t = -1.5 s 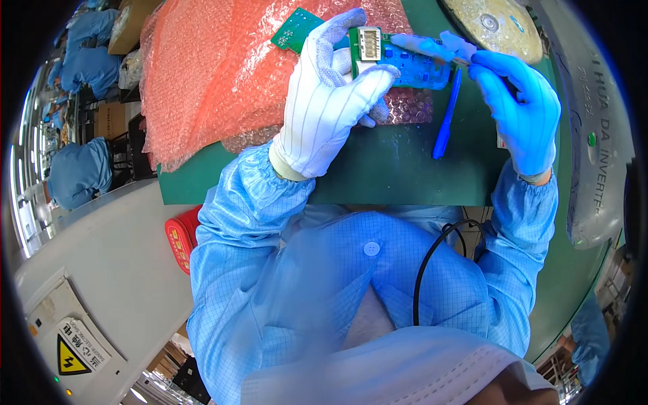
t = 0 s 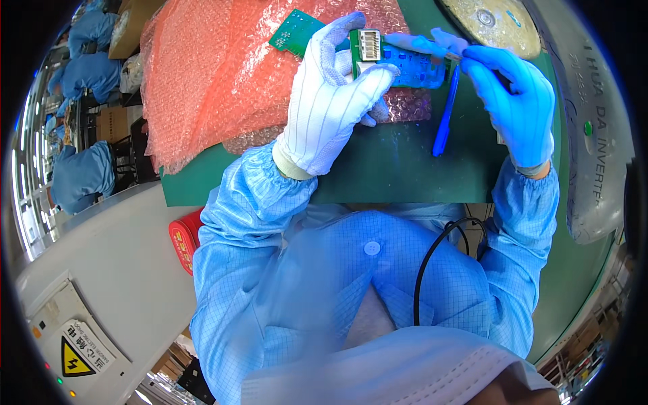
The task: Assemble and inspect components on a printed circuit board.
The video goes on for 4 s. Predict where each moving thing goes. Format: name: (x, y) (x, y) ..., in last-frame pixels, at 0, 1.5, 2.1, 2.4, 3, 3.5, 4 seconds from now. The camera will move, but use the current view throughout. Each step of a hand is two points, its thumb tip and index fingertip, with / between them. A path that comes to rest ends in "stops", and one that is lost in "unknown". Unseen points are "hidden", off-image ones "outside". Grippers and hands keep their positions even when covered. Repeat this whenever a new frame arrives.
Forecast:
green circuit board with white connector: (403, 61) (401, 59) (396, 59) (398, 59) (391, 40) stops
thin brush with cloth-wrapped handle: (441, 49) (451, 49) (449, 49) (446, 46) (490, 33) (488, 45) (471, 46)
left hand: (393, 79)/(354, 26) (389, 76)/(352, 27) (389, 73)/(350, 27) (388, 73)/(349, 28) (360, 66)/(326, 13) (366, 56)/(324, 12) (359, 89)/(329, 14)
right hand: (469, 65)/(467, 51) (474, 65)/(471, 51) (473, 67)/(470, 52) (475, 66)/(470, 50) (509, 67)/(505, 53) (473, 67)/(464, 38) (498, 63)/(497, 46)

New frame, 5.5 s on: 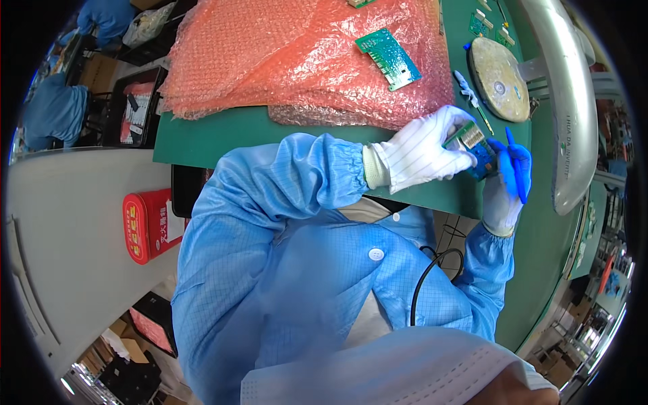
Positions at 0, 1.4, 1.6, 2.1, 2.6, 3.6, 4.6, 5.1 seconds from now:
green circuit board with white connector: (389, 59) (433, 64) (444, 81) (446, 74) (434, 52) (405, 15) (456, 97) (460, 108)
blue marker pen: (516, 165) (505, 130) (511, 129) (527, 131) (510, 142) (449, 53) (516, 156) (513, 161)
pointed metal tweezers: hidden hidden hidden hidden hidden hidden (493, 118) (491, 134)
left hand: (466, 166)/(465, 120) (414, 45)/(410, 41) (429, 61)/(419, 53) (403, 42)/(425, 48) (388, 25)/(406, 21) (339, 6)/outside (444, 91)/(434, 74) (444, 98)/(442, 92)
right hand: (500, 156)/(502, 144) (494, 99)/(481, 86) (490, 105)/(486, 91) (509, 109)/(503, 92) (500, 132)/(505, 130) (443, 26)/(444, 27) (497, 138)/(517, 128) (484, 148)/(504, 138)

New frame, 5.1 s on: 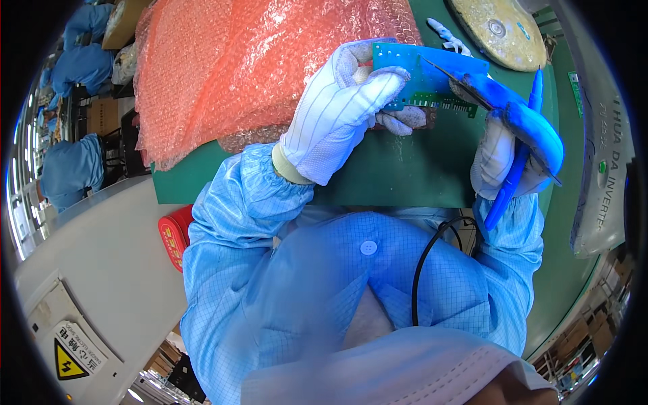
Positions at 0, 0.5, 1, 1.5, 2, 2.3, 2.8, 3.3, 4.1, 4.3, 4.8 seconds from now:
green circuit board with white connector: (427, 79) (427, 81) (420, 85) (423, 76) (424, 77) (423, 78) (425, 82) (369, 36) (400, 42) stops
blue marker pen: (520, 154) (518, 150) (501, 164) (528, 146) (529, 145) (529, 145) (525, 144) (504, 212) (518, 186) (519, 183) (497, 184)
pointed metal tweezers: (486, 107) (485, 102) (479, 126) (488, 91) (489, 90) (487, 90) (489, 95) (483, 165) (488, 141) (488, 138) (465, 142)
left hand: (391, 75)/(400, 58) (401, 87)/(397, 63) (402, 84)/(383, 51) (395, 88)/(383, 48) (397, 87)/(384, 48) (399, 88)/(384, 48) (408, 104)/(389, 56) (342, 52)/(327, 21) (385, 92)/(404, 81) (385, 92)/(397, 85) (371, 96)/(382, 66)
right hand: (479, 129)/(505, 114) (519, 141)/(493, 109) (522, 140)/(482, 92) (504, 116)/(522, 94) (507, 119)/(524, 92) (507, 119)/(525, 93) (510, 116)/(513, 87) (469, 167)/(476, 118) (480, 147)/(504, 126) (466, 151)/(488, 124) (449, 173)/(453, 142)

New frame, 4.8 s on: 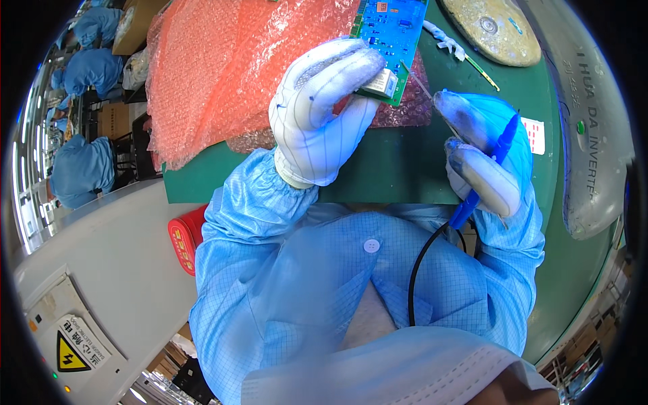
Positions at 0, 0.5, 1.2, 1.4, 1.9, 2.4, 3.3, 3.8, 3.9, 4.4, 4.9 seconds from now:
green circuit board with white connector: (390, 46) (409, 62) (393, 50) (391, 50) (387, 50) (381, 49) (376, 51) (381, 53) (379, 53) (388, 58) (392, 55)
blue marker pen: (488, 170) (527, 122) (502, 170) (489, 164) (505, 169) (509, 170) (496, 166) (511, 169) (508, 166) (522, 164) (521, 156)
pointed metal tweezers: (454, 132) (479, 94) (468, 126) (459, 118) (471, 127) (476, 129) (460, 125) (477, 126) (472, 124) (483, 122) (483, 114)
left hand: (367, 95)/(371, 64) (382, 102)/(374, 75) (369, 99)/(385, 75) unknown
right hand: (441, 163)/(440, 130) (499, 98)/(489, 61) (471, 139)/(471, 96) (456, 143)/(443, 99) (446, 139)/(436, 90) (441, 131)/(440, 88) (440, 145)/(439, 92) (447, 126)/(445, 80) (449, 125)/(445, 83) (491, 155)/(507, 131) (489, 138)/(496, 115)

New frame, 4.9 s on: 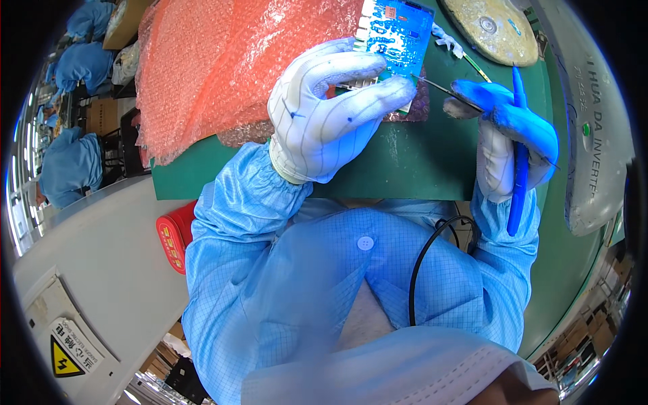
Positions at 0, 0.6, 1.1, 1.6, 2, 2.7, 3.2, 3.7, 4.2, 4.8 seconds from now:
green circuit board with white connector: (393, 50) (394, 54) (386, 48) (391, 56) (407, 70) (415, 81) (415, 82) (418, 89) (333, 27) (395, 43)
blue marker pen: (520, 154) (507, 171) (530, 158) (498, 171) (517, 166) (517, 156) (526, 149) (529, 140) (518, 196) (513, 176)
pointed metal tweezers: (484, 111) (475, 131) (490, 112) (464, 127) (483, 120) (478, 107) (486, 102) (484, 97) (495, 134) (483, 134)
left hand: (377, 93)/(393, 84) (390, 103)/(400, 89) (380, 96)/(396, 82) (375, 98)/(379, 71) (380, 76)/(366, 49) (383, 78)/(376, 60) (385, 84)/(376, 59) (395, 96)/(378, 66) (338, 38)/(305, 18) (384, 93)/(399, 78)
right hand: (489, 135)/(497, 113) (477, 141)/(476, 102) (509, 141)/(517, 108) (459, 153)/(447, 101) (488, 138)/(490, 125) (495, 139)/(486, 108) (516, 134)/(500, 102) (505, 117)/(501, 84) (503, 157)/(516, 105) (468, 152)/(475, 119)

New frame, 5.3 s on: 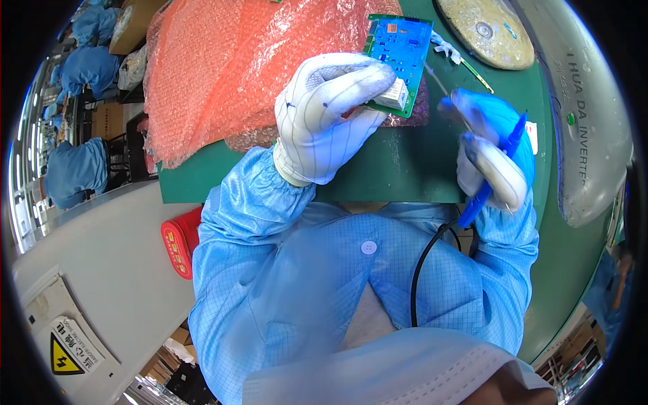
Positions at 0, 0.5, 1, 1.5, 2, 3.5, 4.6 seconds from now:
green circuit board with white connector: (396, 63) (389, 55) (381, 39) (385, 54) (398, 62) (403, 104) (438, 113)
blue marker pen: (495, 172) (507, 175) (452, 97) (518, 124) (514, 115) (490, 96) (506, 93)
pointed metal tweezers: (468, 126) (480, 125) (470, 95) (458, 66) stops
left hand: (380, 111)/(388, 81) (377, 106)/(388, 77) (374, 91)/(386, 78) (344, 47)/(355, 38) (347, 51)/(367, 44) (404, 127)/(396, 75) (386, 155)/(373, 61)
right hand: (458, 136)/(449, 100) (471, 121)/(469, 77) (448, 83)/(434, 61) (499, 82)/(485, 47) (497, 77)/(481, 47) (456, 68)/(436, 57) (481, 76)/(459, 52)

